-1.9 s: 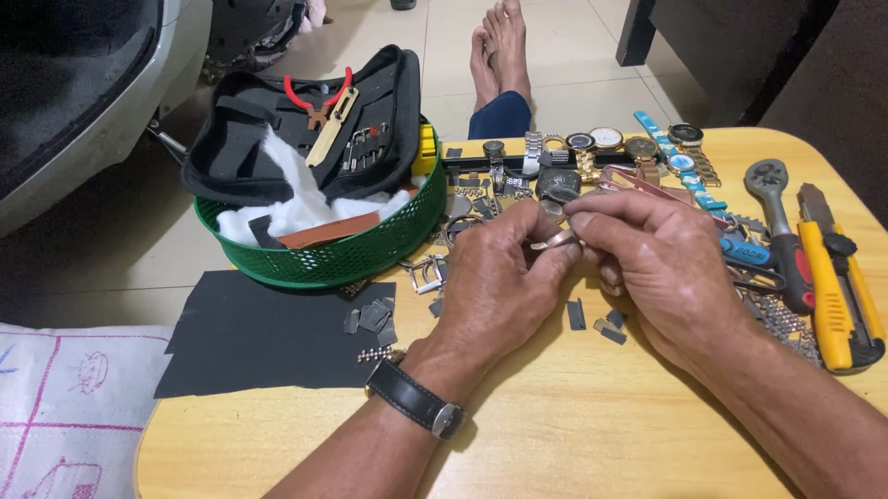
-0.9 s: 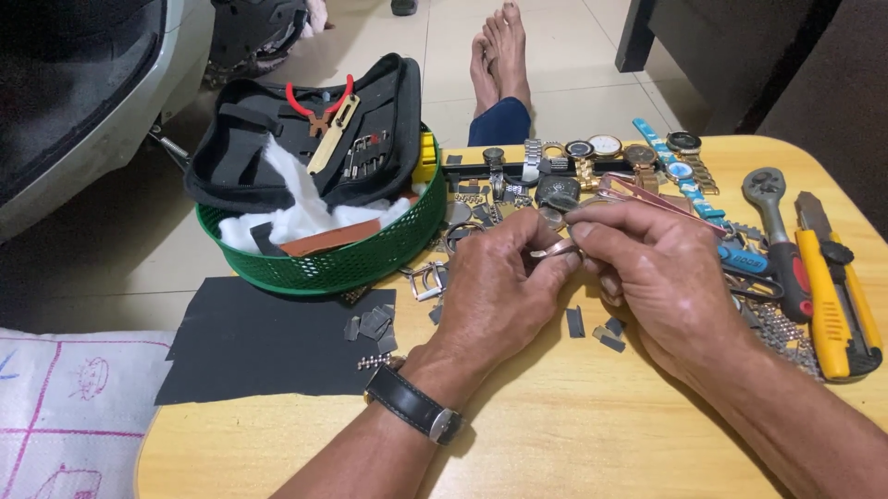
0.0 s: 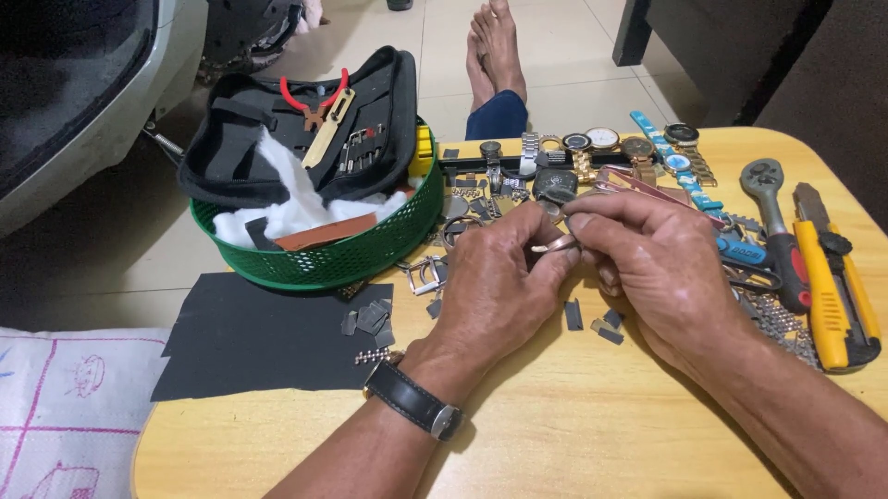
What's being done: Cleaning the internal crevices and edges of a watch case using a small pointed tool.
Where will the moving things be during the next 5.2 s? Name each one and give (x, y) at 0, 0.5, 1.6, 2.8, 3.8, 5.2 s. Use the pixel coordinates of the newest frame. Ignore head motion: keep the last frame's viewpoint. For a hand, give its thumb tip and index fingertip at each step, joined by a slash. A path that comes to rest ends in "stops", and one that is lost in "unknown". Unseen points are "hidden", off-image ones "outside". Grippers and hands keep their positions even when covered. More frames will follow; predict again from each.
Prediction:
rose-gold metal watch case: (555, 244) (549, 241) (546, 234) (544, 231) stops
small folded grey sandpaper piece: (572, 234) (567, 231) (567, 221) (578, 208) stops
left hand: (572, 255)/(560, 263) (564, 253)/(552, 257) (562, 249)/(550, 253) (559, 243)/(553, 246) stops
right hand: (578, 232)/(567, 213) (578, 235)/(565, 213) (578, 232)/(568, 199) (590, 222)/(586, 193) (583, 234)/(585, 195) (591, 225)/(590, 202)

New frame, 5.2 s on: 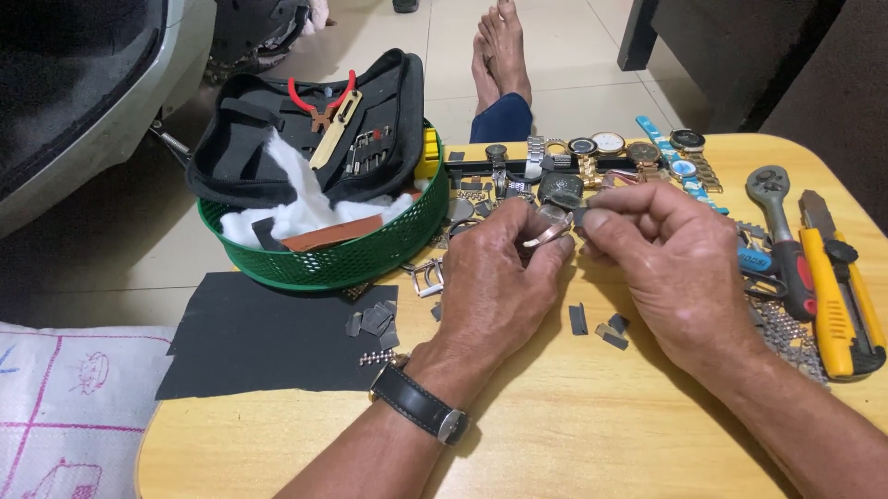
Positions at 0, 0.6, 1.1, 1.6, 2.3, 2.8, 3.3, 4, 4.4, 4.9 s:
rose-gold metal watch case: (548, 231) (551, 236) (552, 244) stops
small folded grey sandpaper piece: (580, 218) (579, 222) (578, 226) (574, 230) (571, 229) (573, 231) stops
left hand: (564, 244)/(553, 247) (566, 247)/(556, 254) (563, 254)/(554, 261) (561, 255)/(551, 260) stops
right hand: (597, 229)/(596, 206) (596, 232)/(603, 206) (596, 230)/(594, 209) (591, 232)/(587, 217) (589, 228)/(582, 213) (591, 230)/(585, 214) (592, 230)/(585, 215) (593, 240)/(587, 224) (592, 238)/(585, 221) (589, 236)/(582, 219)

